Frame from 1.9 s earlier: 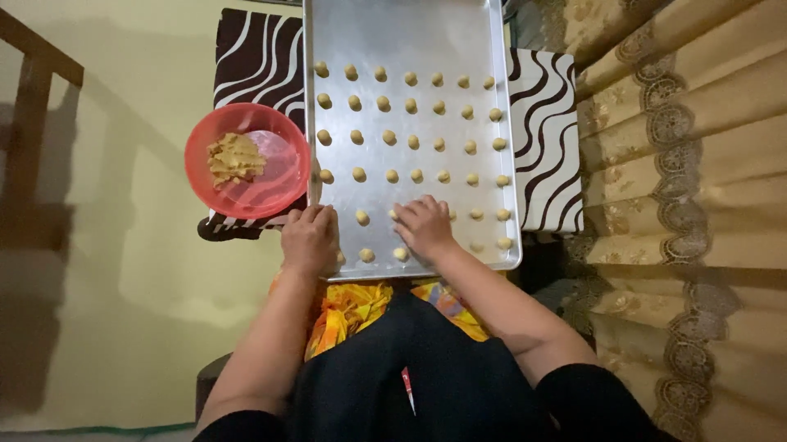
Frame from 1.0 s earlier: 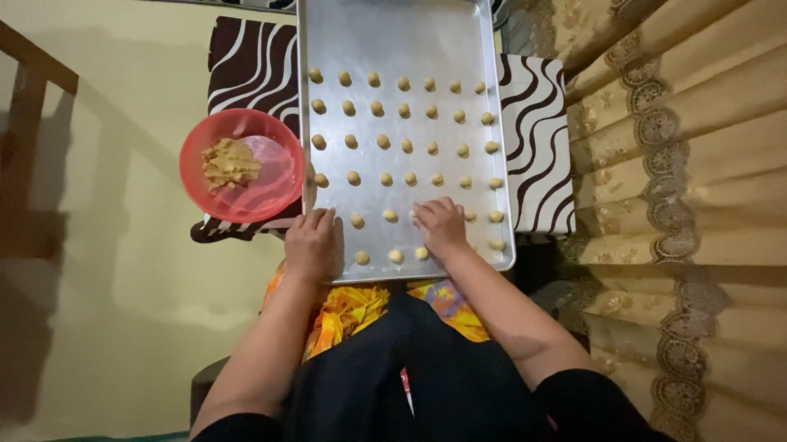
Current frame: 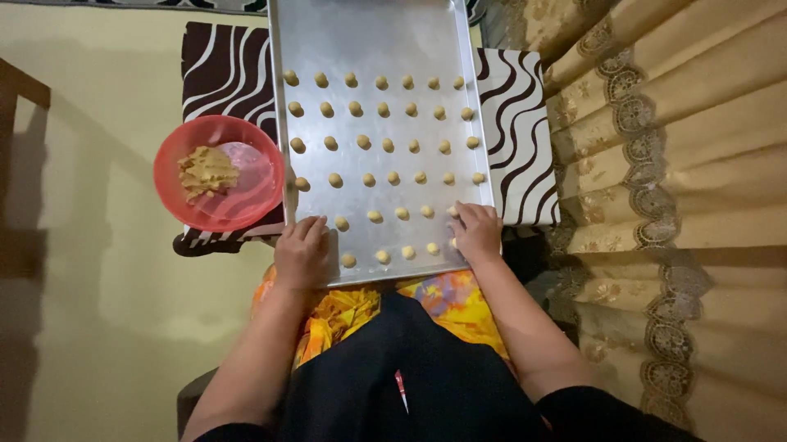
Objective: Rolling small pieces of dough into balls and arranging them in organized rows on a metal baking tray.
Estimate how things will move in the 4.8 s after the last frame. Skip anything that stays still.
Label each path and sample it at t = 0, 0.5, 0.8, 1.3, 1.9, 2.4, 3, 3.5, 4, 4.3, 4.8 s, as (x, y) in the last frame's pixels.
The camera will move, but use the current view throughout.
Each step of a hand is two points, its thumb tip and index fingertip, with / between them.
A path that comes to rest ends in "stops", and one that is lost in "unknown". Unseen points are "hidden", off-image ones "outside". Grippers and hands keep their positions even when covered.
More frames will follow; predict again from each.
left hand: (327, 233)/(327, 220) (326, 235)/(325, 221) (325, 234)/(325, 220) (323, 233)/(324, 219) (322, 229)/(321, 218) (310, 226)/(311, 216) (304, 233)/(311, 216) (308, 228)/(312, 216) stops
right hand: (451, 222)/(455, 203) (467, 213)/(471, 199) (478, 217)/(479, 206) (479, 234)/(484, 229) (454, 251)/(454, 239) (433, 257)/(435, 242) (405, 262)/(413, 252) (380, 268)/(389, 259) (357, 268)/(357, 257) (347, 270)/(348, 261) (368, 251)/(370, 245)

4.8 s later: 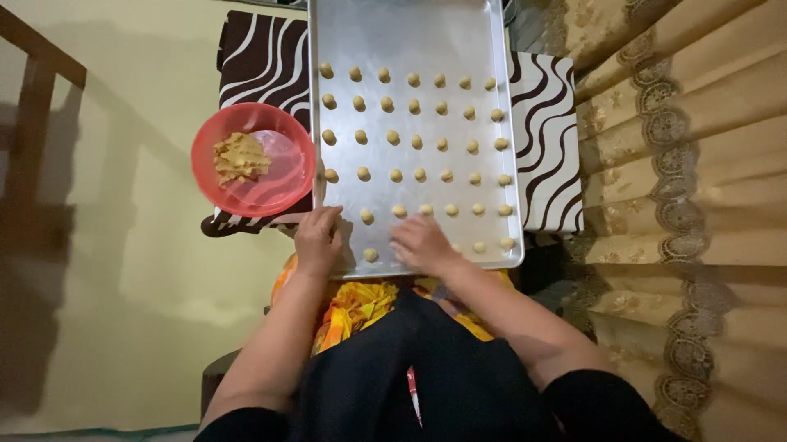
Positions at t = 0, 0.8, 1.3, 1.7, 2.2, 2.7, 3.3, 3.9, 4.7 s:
left hand: (336, 222)/(342, 210) (333, 222)/(337, 208) (336, 215)/(337, 205) (335, 217)/(337, 201) (338, 212)/(337, 204) (343, 221)/(340, 203) (337, 215)/(337, 201) (341, 223)/(339, 208) (317, 239)/(310, 233)
right hand: (391, 245)/(394, 239) (403, 234)/(406, 229) (360, 216)/(360, 209) (384, 222)/(383, 199) (393, 219)/(396, 203) (430, 221)/(430, 205) (448, 216)/(451, 204) (503, 227)/(503, 220) (516, 230)/(517, 232)

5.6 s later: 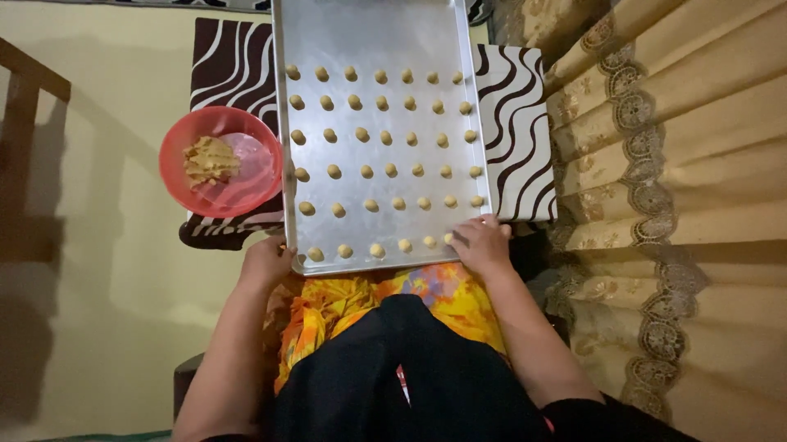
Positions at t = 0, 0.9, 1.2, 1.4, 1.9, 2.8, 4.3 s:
metal baking tray: (381, 117) (392, 112) (412, 100) (418, 96) (420, 99) (443, 106) (404, 140)
left hand: (293, 252)/(289, 243) (330, 251)/(327, 248) (394, 248)/(387, 240) (416, 255)/(414, 242) (357, 157)/(345, 159) (339, 143)/(331, 146) (308, 214)/(315, 221)
right hand: (451, 240)/(454, 230) (456, 247)/(457, 233) (435, 246)/(436, 235) (417, 229)/(417, 219) (403, 216)/(400, 207) (501, 235)/(489, 222) (403, 224)/(405, 221)

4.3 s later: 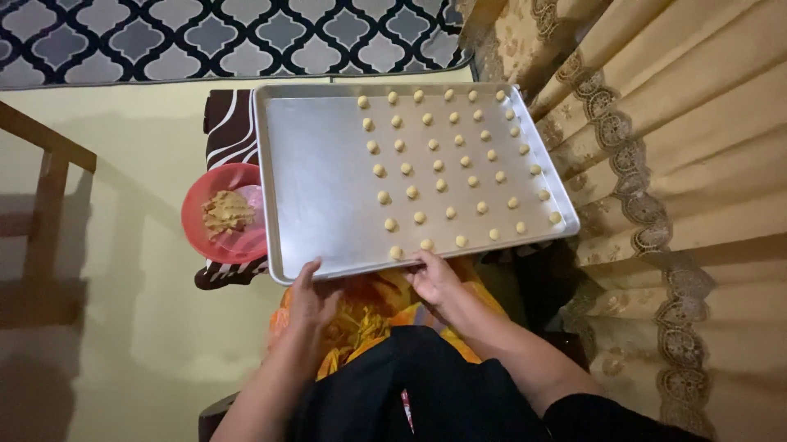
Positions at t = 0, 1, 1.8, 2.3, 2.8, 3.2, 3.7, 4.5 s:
metal baking tray: (403, 174) (405, 180) (420, 163) (412, 160) stops
red plastic bowl of dough: (236, 212) (236, 212) (236, 212) (236, 212) (242, 209) (309, 234) (385, 260) (380, 253)
left hand: (320, 250)/(326, 257) (346, 265)/(336, 255) (342, 254)/(340, 258) (334, 284)/(323, 286) (258, 242)/(252, 253) (283, 267)/(280, 262) (352, 267)/(345, 274) (333, 249)/(326, 249)
right hand: (409, 252)/(411, 250) (489, 224)/(482, 222) (504, 250)/(517, 225) (504, 239)/(514, 214) (494, 239)/(506, 216) (438, 246)/(435, 238) (403, 265)/(401, 232) (390, 273)/(394, 267)

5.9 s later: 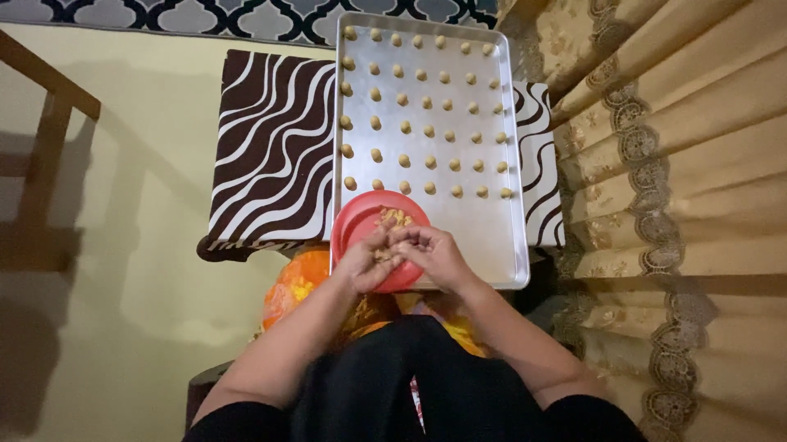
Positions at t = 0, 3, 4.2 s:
left hand: (385, 227)/(397, 217) (337, 206)/(396, 225) (336, 210)/(392, 229)
right hand: (397, 247)/(395, 237) (351, 306)/(354, 242) (359, 303)/(349, 252)

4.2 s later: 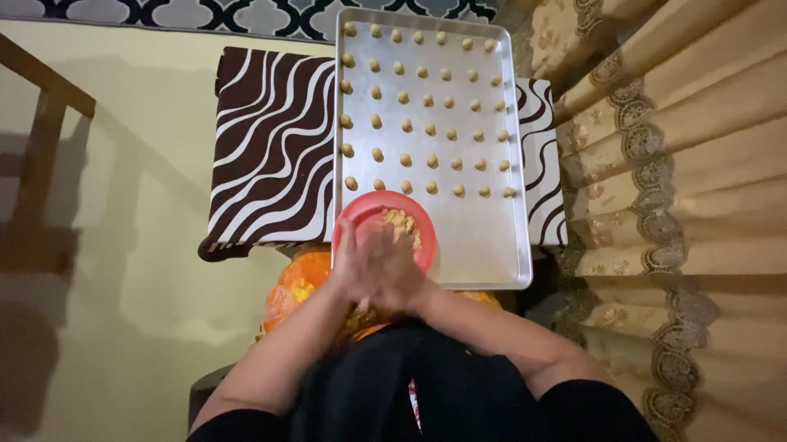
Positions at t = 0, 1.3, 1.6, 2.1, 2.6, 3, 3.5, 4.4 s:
small dough ball: hidden (385, 265) (375, 261) (357, 256) (364, 253) (370, 251) (374, 250) hidden
left hand: (338, 212)/(394, 230) (337, 209)/(394, 236) (327, 220)/(381, 233) (307, 219)/(379, 210) (317, 214)/(384, 205) (330, 211)/(383, 205) (342, 209)/(392, 208) (352, 209)/(407, 218)
right hand: (361, 306)/(351, 254) (362, 261)/(378, 202) (378, 238)/(379, 206) (396, 237)/(401, 229) (406, 240)/(405, 241) (393, 243)/(394, 232) (399, 250)/(386, 231) (358, 314)/(375, 231)

